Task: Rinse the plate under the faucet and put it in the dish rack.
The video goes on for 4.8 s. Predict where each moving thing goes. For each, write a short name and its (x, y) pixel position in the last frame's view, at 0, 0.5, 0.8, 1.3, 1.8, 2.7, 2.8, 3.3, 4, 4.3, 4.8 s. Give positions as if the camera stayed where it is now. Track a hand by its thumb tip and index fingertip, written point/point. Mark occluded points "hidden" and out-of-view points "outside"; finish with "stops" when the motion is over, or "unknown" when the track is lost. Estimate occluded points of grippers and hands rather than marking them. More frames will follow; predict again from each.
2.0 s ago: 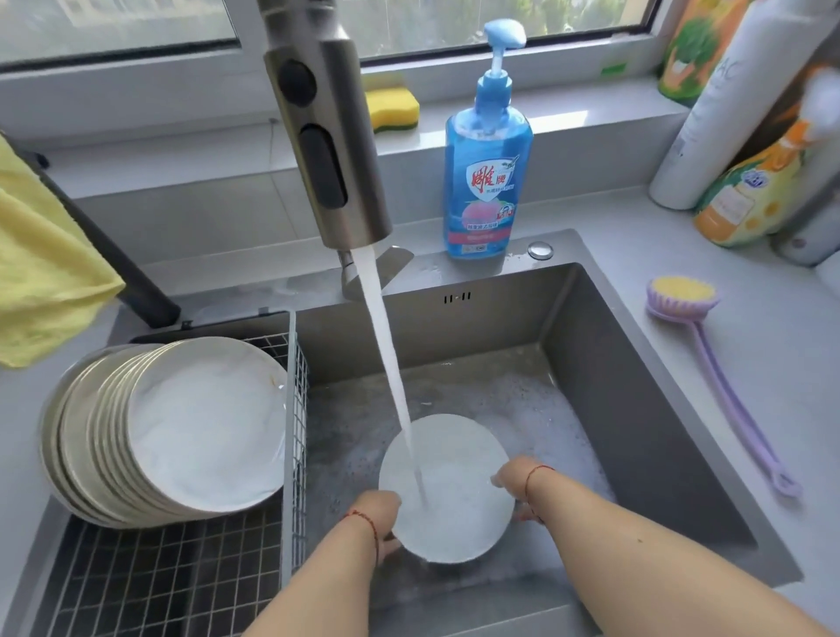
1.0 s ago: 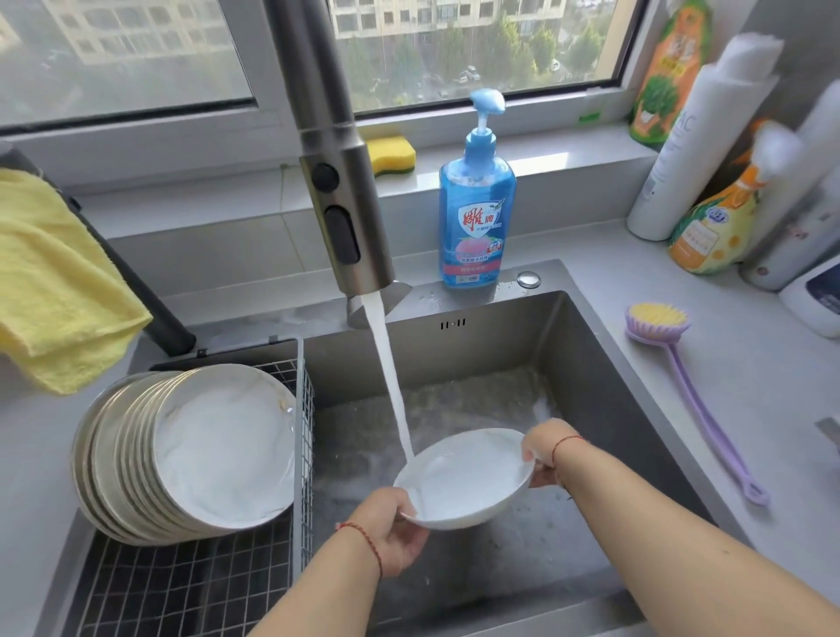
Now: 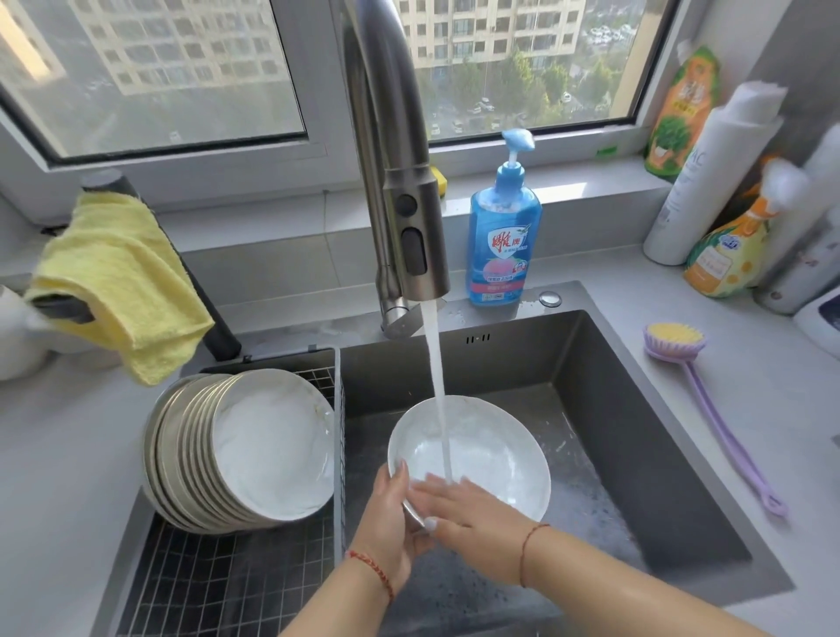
white ceramic plate: (470, 466) (471, 488) (465, 475) (471, 478) (477, 484) (448, 496) (446, 495) (477, 463) (476, 476) (462, 485) (458, 491)
left hand: (405, 458)/(421, 456) (412, 476)/(424, 473) (404, 465)/(417, 463) (406, 460)/(424, 459) (417, 450)/(440, 468) (375, 455)/(415, 472) (379, 461)/(417, 477) (405, 475)/(430, 490) (418, 432)/(451, 456) (383, 450)/(409, 446) (387, 449)/(400, 430)
right hand: (426, 510)/(398, 481) (483, 490)/(485, 451) (466, 541)/(445, 524) (461, 456)/(454, 418) (510, 526)/(506, 530) (433, 451)/(440, 459) (437, 437)/(434, 440) (515, 416)/(501, 426) (454, 504)/(472, 514) (413, 524)/(389, 508) (447, 486)/(460, 443)

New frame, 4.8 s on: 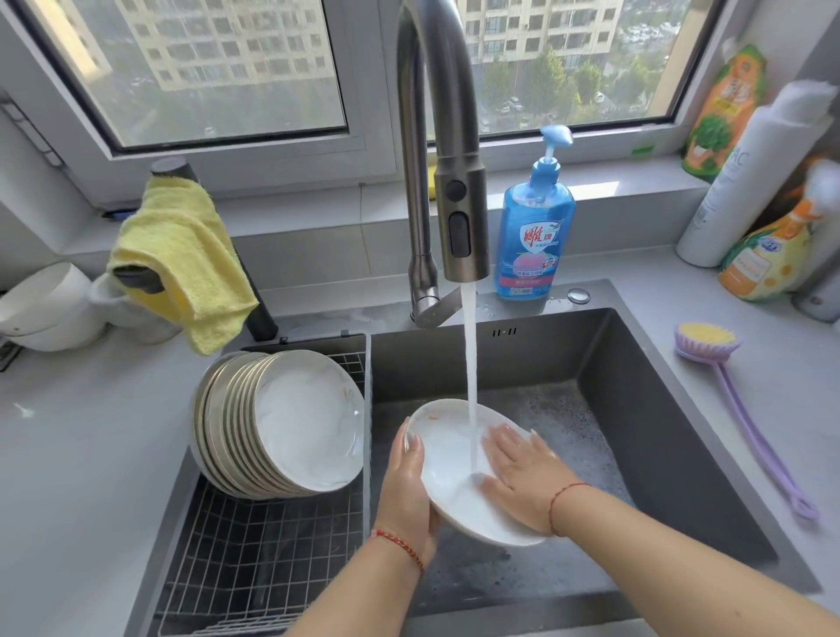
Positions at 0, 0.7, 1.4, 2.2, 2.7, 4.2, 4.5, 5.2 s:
white ceramic plate: (483, 473) (498, 475) (488, 458) (476, 458) (462, 442) (421, 435) (420, 429) (299, 399)
left hand: (416, 429)/(428, 413) (430, 429)/(446, 414) (430, 417)/(442, 413) (410, 415)/(460, 435) (423, 450)/(439, 458) (414, 410)/(416, 414) (389, 368)/(406, 393) (189, 405)/(233, 383)
right hand: (472, 468)/(484, 430) (443, 449)/(428, 416) (509, 518)/(496, 507) (487, 425)/(496, 440) (490, 392)/(481, 400) (422, 487)/(421, 487) (421, 464)/(425, 473) (277, 388)/(296, 419)

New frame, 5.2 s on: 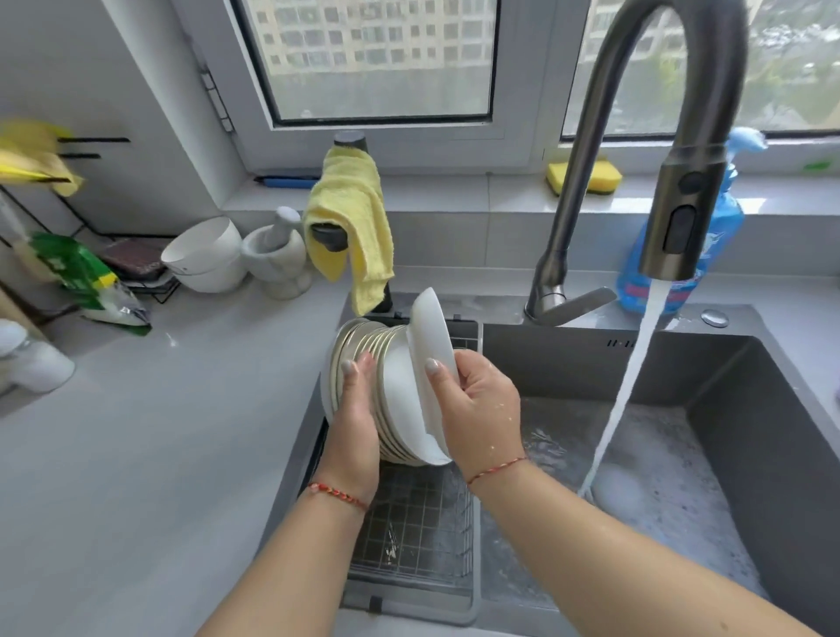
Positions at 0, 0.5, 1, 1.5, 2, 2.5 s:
white ceramic plate: (434, 372) (422, 383) (425, 387) stops
left hand: (352, 358)/(375, 346) (329, 358)/(365, 348) (333, 355)/(369, 348) (432, 363)/(433, 349) (546, 430)/(538, 399) (574, 351)/(567, 312)
right hand: (432, 357)/(442, 389) (397, 380)/(413, 408) (382, 376)/(393, 402) (436, 388)/(439, 394) (588, 531)/(591, 531) (618, 342)/(607, 329)

